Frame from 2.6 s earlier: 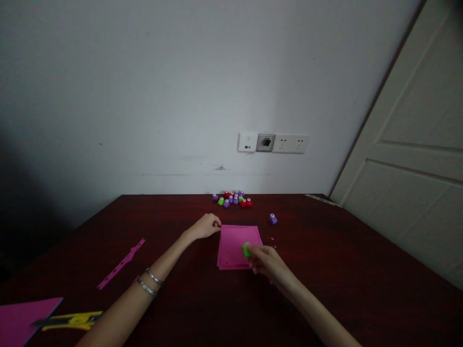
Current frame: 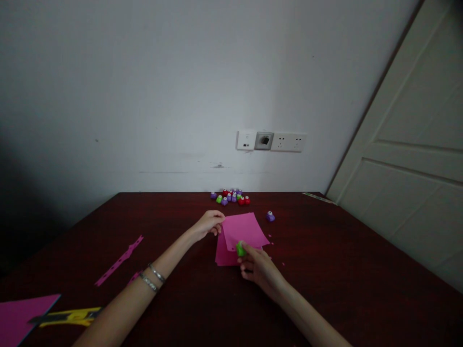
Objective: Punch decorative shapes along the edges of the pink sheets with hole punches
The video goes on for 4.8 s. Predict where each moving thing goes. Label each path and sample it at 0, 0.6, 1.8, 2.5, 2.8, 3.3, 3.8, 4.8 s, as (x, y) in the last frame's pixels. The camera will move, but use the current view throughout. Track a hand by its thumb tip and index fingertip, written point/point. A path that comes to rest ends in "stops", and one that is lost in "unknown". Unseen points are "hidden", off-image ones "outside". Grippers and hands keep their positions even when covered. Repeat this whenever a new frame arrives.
green hole punch: (240, 250) (239, 249) (241, 256) (243, 257) (244, 257) (238, 259) stops
pink paper sheet: (245, 231) (245, 230) (240, 239) (241, 239) (242, 238) (241, 241) stops
left hand: (227, 220)/(225, 220) (227, 219)/(226, 218) (224, 235)/(226, 231) (226, 232)/(227, 232) (226, 232)/(227, 231) (225, 231)/(227, 232) (224, 233)/(226, 232) (222, 230)/(221, 232)
right hand: (241, 241)/(240, 252) (240, 243)/(238, 252) (237, 247)/(245, 250) (245, 259)/(252, 262) (245, 266)/(243, 254) (238, 267)/(239, 257) (238, 268)/(238, 259) (242, 271)/(237, 255)

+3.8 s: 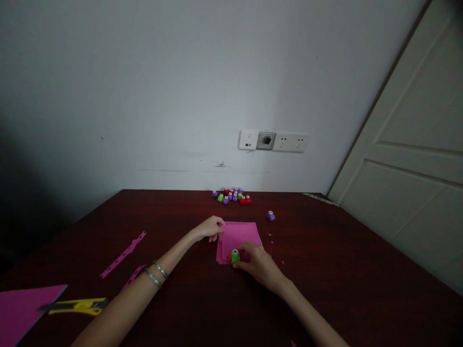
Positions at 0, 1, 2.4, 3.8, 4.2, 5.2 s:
left hand: (224, 231)/(226, 230) (222, 228)/(221, 231) (226, 223)/(222, 226) (240, 256)/(226, 258) stops
right hand: (236, 265)/(236, 256) (240, 268)/(236, 252) (240, 252)/(244, 252) (230, 255)/(244, 263) stops

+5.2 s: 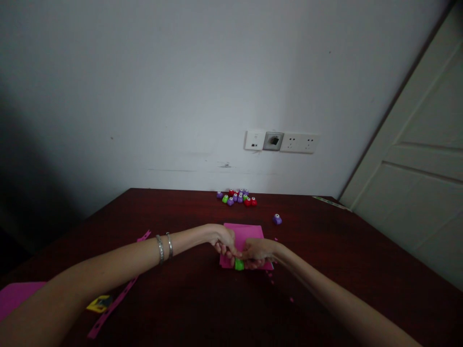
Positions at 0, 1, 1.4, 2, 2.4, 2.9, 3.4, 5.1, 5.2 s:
green hole punch: (239, 263) (239, 264) (239, 262) (240, 265) (267, 238) (289, 230) stops
left hand: (244, 261)/(231, 258) (233, 232)/(223, 231) (230, 241)/(224, 235) (229, 250)/(221, 243) (229, 249)/(221, 243) (228, 223)/(227, 221) (226, 223)/(230, 217) unknown
right hand: (235, 258)/(249, 267) (237, 255)/(249, 267) (241, 253)/(249, 261) (240, 265)/(245, 270) (268, 236)/(269, 247) (287, 230)/(293, 237) (286, 230)/(292, 238) (271, 237)/(272, 244) (270, 237)/(272, 244)

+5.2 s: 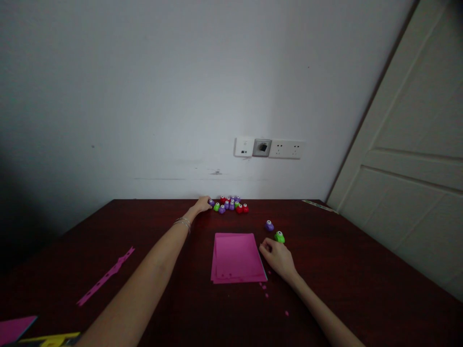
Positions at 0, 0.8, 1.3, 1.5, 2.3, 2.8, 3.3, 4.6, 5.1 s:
pink paper sheet: (237, 255) (237, 255) (237, 255) (237, 255) (237, 255) (237, 255) (237, 255) (233, 222) (234, 222)
purple hole punch: hidden (212, 192) (231, 227) (231, 233) (242, 260) (246, 255) (244, 258) (244, 249) (245, 249)
right hand: (263, 246)/(265, 253) (263, 246)/(264, 253) (262, 247)/(264, 255) (262, 244)/(264, 253) (243, 253)/(248, 269) (244, 247)/(249, 262) (243, 250)/(246, 263) (249, 243)/(244, 255) (248, 243)/(244, 255)

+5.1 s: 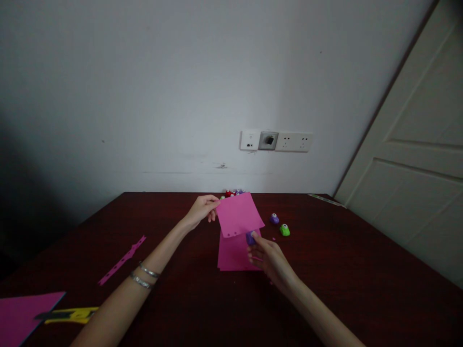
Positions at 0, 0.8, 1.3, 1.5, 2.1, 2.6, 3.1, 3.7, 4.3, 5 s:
pink paper sheet: (239, 214) (240, 214) (240, 214) (240, 214) (240, 214) (240, 215) (241, 216) (243, 218) (244, 219) (246, 221)
left hand: (222, 202)/(222, 205) (222, 203)/(222, 205) (222, 203)/(222, 205) (222, 203)/(223, 204) (222, 203)/(222, 205) (222, 203)/(222, 205) (223, 204)/(222, 206) (225, 206)/(225, 208) (227, 207)/(226, 210) (230, 209)/(230, 213)

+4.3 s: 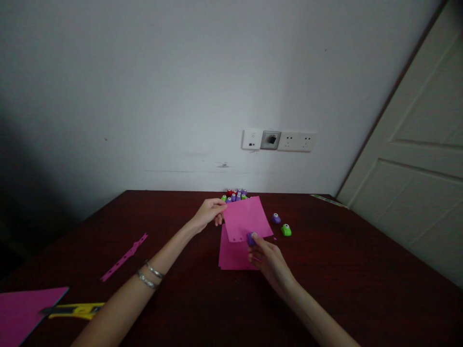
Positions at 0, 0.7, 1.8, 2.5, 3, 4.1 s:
pink paper sheet: (247, 219) (248, 220) (248, 226) (247, 239) stops
purple hole punch: (251, 240) (251, 239) (250, 243) (249, 253) (252, 254) (245, 258)
left hand: (228, 207)/(228, 209) (232, 208)/(232, 212) (234, 216)/(232, 220) (232, 234)/(231, 238) (230, 232)/(229, 233) (228, 229)/(228, 232)
right hand: (253, 235)/(250, 245) (253, 236)/(251, 246) (248, 237)/(248, 250) (246, 249)/(264, 264) (252, 257)/(268, 263) (246, 268)/(249, 262)

